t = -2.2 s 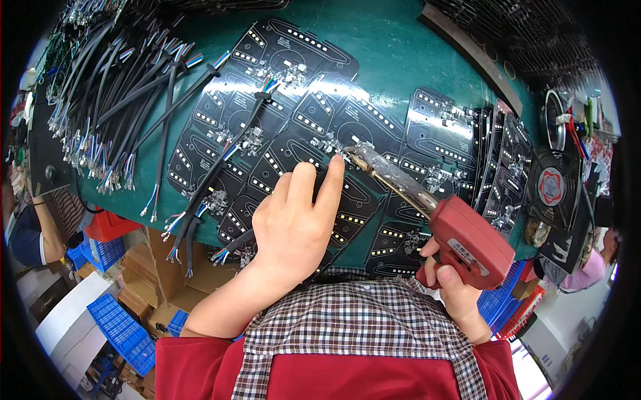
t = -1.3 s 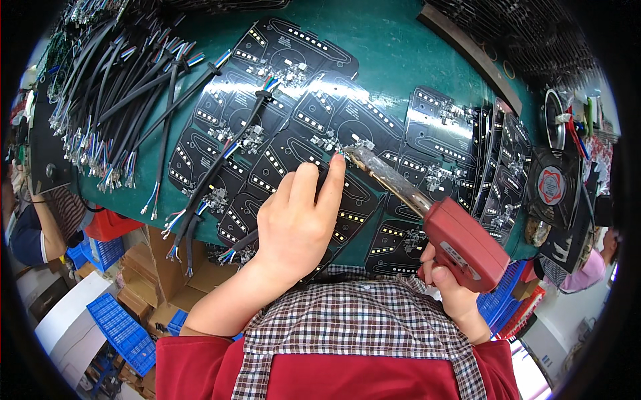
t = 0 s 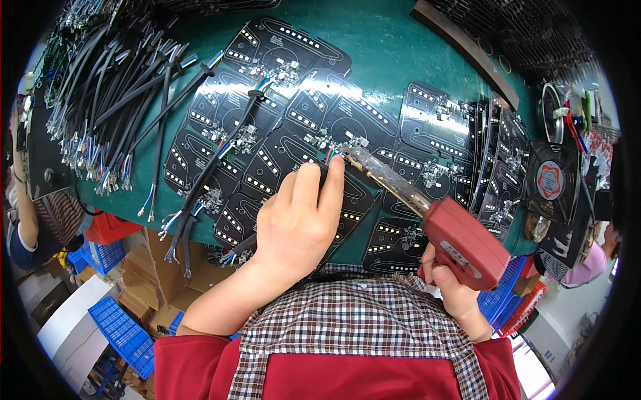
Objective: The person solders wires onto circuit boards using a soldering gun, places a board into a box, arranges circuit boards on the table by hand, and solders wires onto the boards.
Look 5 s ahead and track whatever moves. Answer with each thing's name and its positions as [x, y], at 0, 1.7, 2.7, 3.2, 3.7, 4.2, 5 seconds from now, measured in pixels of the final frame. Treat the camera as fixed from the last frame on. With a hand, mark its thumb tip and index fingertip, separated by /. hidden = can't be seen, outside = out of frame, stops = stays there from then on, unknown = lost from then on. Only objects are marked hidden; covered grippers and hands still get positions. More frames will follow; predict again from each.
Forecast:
red soldering gun: [453, 232] [461, 228] [473, 226] [494, 242] [500, 253] [503, 256] [518, 246]
black circuit board with cable: [324, 167] [324, 167] [324, 167] [324, 167] [304, 171] [267, 124] [268, 136]
stack of black circuit boards with cables: [240, 118] [240, 118] [240, 118] [240, 118] [240, 118] [247, 129] [259, 150]
black cable with colored wire ends: [282, 213] [283, 217] [282, 218] [278, 216] [274, 225] [231, 167] [238, 203]
left hand: [320, 192]/[334, 157] [326, 186]/[332, 156] [331, 184]/[332, 155] [280, 247]/[257, 214] [284, 234]/[277, 220] [226, 168]/[196, 145] [205, 191]/[192, 146]
right hand: [436, 267]/[429, 241] [441, 272]/[436, 220] [451, 270]/[450, 213] [479, 276]/[485, 229] [481, 283]/[495, 238] [484, 282]/[499, 239] [503, 269]/[514, 233]

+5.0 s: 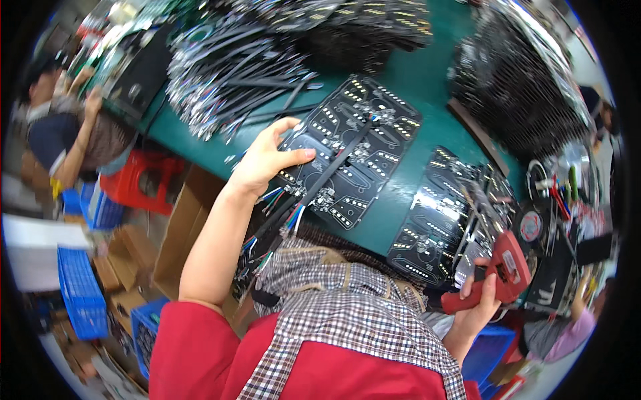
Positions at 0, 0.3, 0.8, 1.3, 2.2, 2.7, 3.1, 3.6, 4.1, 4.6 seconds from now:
red soldering gun: [506, 260] [521, 255] [512, 251] [514, 284] [518, 295] [517, 288] [525, 289] [515, 305] [507, 300] [514, 301]
black circuit board with cable: [351, 152] [179, 198] [234, 238] hidden hidden hidden hidden hidden hidden hidden
stack of black circuit boards with cables: [347, 155] [177, 205] [234, 241] hidden hidden hidden hidden hidden hidden hidden
black cable with colored wire ends: [322, 180] [267, 220] [227, 249] hidden hidden hidden hidden hidden hidden hidden
black LED circuit board panel: [436, 215] [436, 215] [436, 215] [436, 215] [405, 193] [359, 162] [308, 156] [367, 205] [367, 157] [360, 158]
left hand: [312, 157]/[308, 130] [156, 245]/[153, 212] [218, 239]/[219, 232] [248, 205]/[244, 198] [366, 255]/[405, 230] [324, 224]/[353, 195] [283, 180]/[292, 168] [390, 97]/[392, 100] [334, 238]/[374, 211] [455, 262]/[468, 219]
right hand: [495, 275]/[502, 255] [511, 268]/[514, 248] [501, 264]/[507, 245] [504, 298]/[498, 277] [503, 306]/[512, 287] [503, 299]/[509, 280] [512, 300]/[519, 281] [505, 312]/[509, 290] [498, 308]/[501, 287] [507, 315]/[511, 283]

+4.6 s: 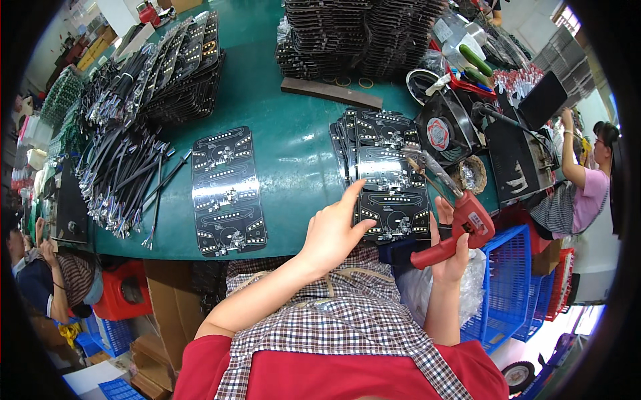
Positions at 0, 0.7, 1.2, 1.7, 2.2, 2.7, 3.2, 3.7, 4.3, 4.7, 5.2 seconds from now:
red soldering gun: [471, 215] [463, 207] [433, 201] [433, 208] [481, 223] [486, 228] [493, 221] [497, 220] [482, 212] [485, 226] [477, 238]
black LED circuit board panel: [227, 191] [227, 191] [227, 191] [206, 190] [195, 190] [190, 191] stops
black LED circuit board panel: [389, 175] [360, 160] [289, 192] [261, 192] [246, 191] [232, 192] stops
black LED circuit board panel: hidden hidden [379, 172] [379, 172] [379, 172] [386, 175] [296, 121] [299, 191] [295, 189] [289, 185] [294, 185]
left hand: [370, 223]/[355, 177] [329, 219]/[316, 184] [297, 251]/[279, 208] [256, 244]/[243, 206] [233, 234]/[220, 203] [357, 197]/[335, 151] [207, 113]/[233, 80] [324, 160]/[337, 165] [325, 266]/[342, 227] [307, 262]/[326, 231] [314, 262]/[326, 224]
right hand: [471, 235]/[458, 199] [463, 232]/[444, 193] [437, 231]/[410, 192] [438, 236]/[413, 201] [478, 243]/[463, 212] [485, 246]/[470, 222] [491, 240]/[480, 215] [495, 240]/[484, 216] [481, 232]/[467, 210] [463, 248]/[473, 216] [449, 255]/[459, 230]

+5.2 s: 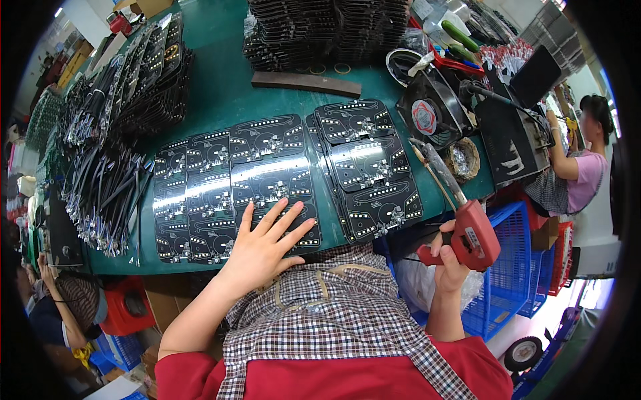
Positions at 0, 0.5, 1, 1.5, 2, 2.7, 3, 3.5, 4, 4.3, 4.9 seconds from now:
red soldering gun: [473, 228] [475, 228] [478, 223] [481, 223] [480, 223] [472, 218] [466, 214] [475, 216] [414, 234] [417, 239] [489, 261]
black LED circuit board panel: [272, 186] [252, 196] stops
black LED circuit board panel: [369, 168] [369, 168] [372, 165] [374, 162] [356, 173] [328, 172] [333, 175] [319, 179] [306, 182] [309, 182] [296, 181]
left hand: [303, 263]/[311, 223] [355, 209]/[335, 156] [360, 201]/[339, 152] [361, 195]/[344, 151] [330, 201]/[317, 167] [354, 250]/[354, 198] [364, 252]/[358, 202] unknown
right hand: [444, 248]/[454, 220] [447, 246]/[460, 218] [451, 241]/[466, 212] [455, 239]/[469, 211] [453, 239]/[466, 211] [448, 238]/[459, 208] [442, 235]/[452, 207] [449, 235]/[462, 205] [413, 238]/[422, 229] [421, 240]/[425, 233] [464, 253]/[505, 252]

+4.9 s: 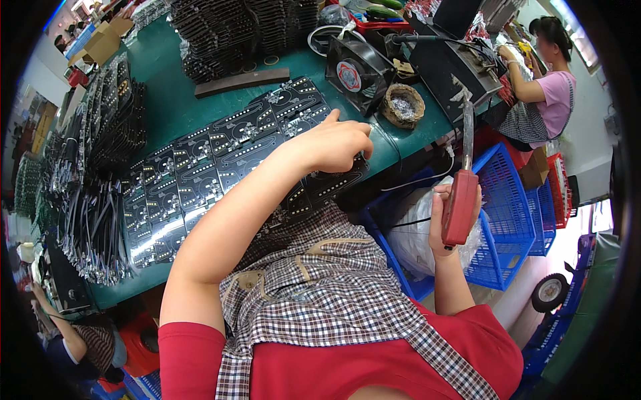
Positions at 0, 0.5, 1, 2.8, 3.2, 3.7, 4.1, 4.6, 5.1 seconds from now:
red soldering gun: [462, 198] [467, 200] [472, 204] [528, 231] [525, 234] [525, 225] [520, 220] [515, 214] [518, 208]
black LED circuit board panel: [316, 145] [281, 127] [326, 135] [454, 132] [446, 141] [443, 137] [429, 145] [421, 142] [416, 149]
black LED circuit board panel: hidden [332, 140] hidden [281, 142] [301, 153] [296, 153] [300, 154] [294, 154] [293, 157]
left hand: [351, 159]/[364, 156] [236, 100]/[230, 99] [253, 129]/[247, 109] [326, 184]/[335, 155] [336, 203]/[356, 177] [343, 194]/[358, 166] [344, 198]/[353, 172] [348, 211]/[345, 173] [308, 192]/[309, 164]
right hand: [433, 198]/[475, 183] [437, 197]/[480, 184] [410, 223]/[458, 181] [496, 215]/[517, 208] [489, 217]/[511, 210] [487, 212]/[513, 203] [480, 210]/[506, 201] [477, 208]/[510, 195] [475, 202]/[507, 185]

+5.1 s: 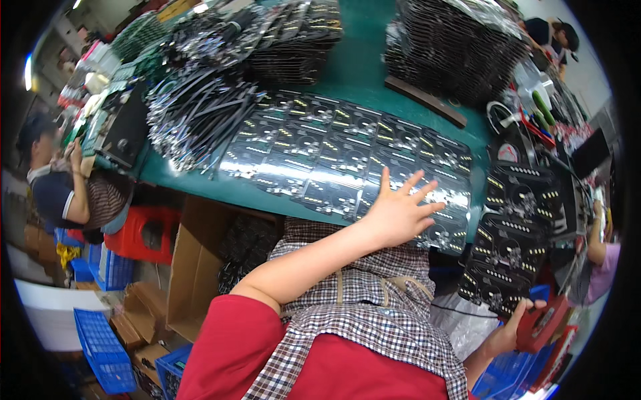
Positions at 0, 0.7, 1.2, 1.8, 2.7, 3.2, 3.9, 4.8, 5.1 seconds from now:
red soldering gun: [546, 320] [508, 273] [510, 287] [578, 261] [551, 179] [576, 236] [538, 236] [450, 144] [443, 136]
black LED circuit board panel: [511, 240] [447, 216] [444, 206] [446, 199] [451, 197] stops
black LED circuit board panel: [439, 190] [403, 182] stops
left hand: [428, 223]/[441, 203] [424, 285]/[458, 253] [432, 262]/[456, 238] [435, 249]/[457, 213] [430, 246]/[450, 218] [432, 249]/[452, 221] [319, 165]/[307, 129] [248, 142]/[246, 122] [234, 116]/[237, 109]
right hand: [524, 301]/[549, 300] [483, 267]/[500, 264] [489, 279]/[519, 276] [555, 241]/[586, 247] [530, 185]/[568, 171] [556, 226]/[580, 223] [530, 254]/[528, 227] [462, 157]/[438, 151] [457, 146]/[427, 142]

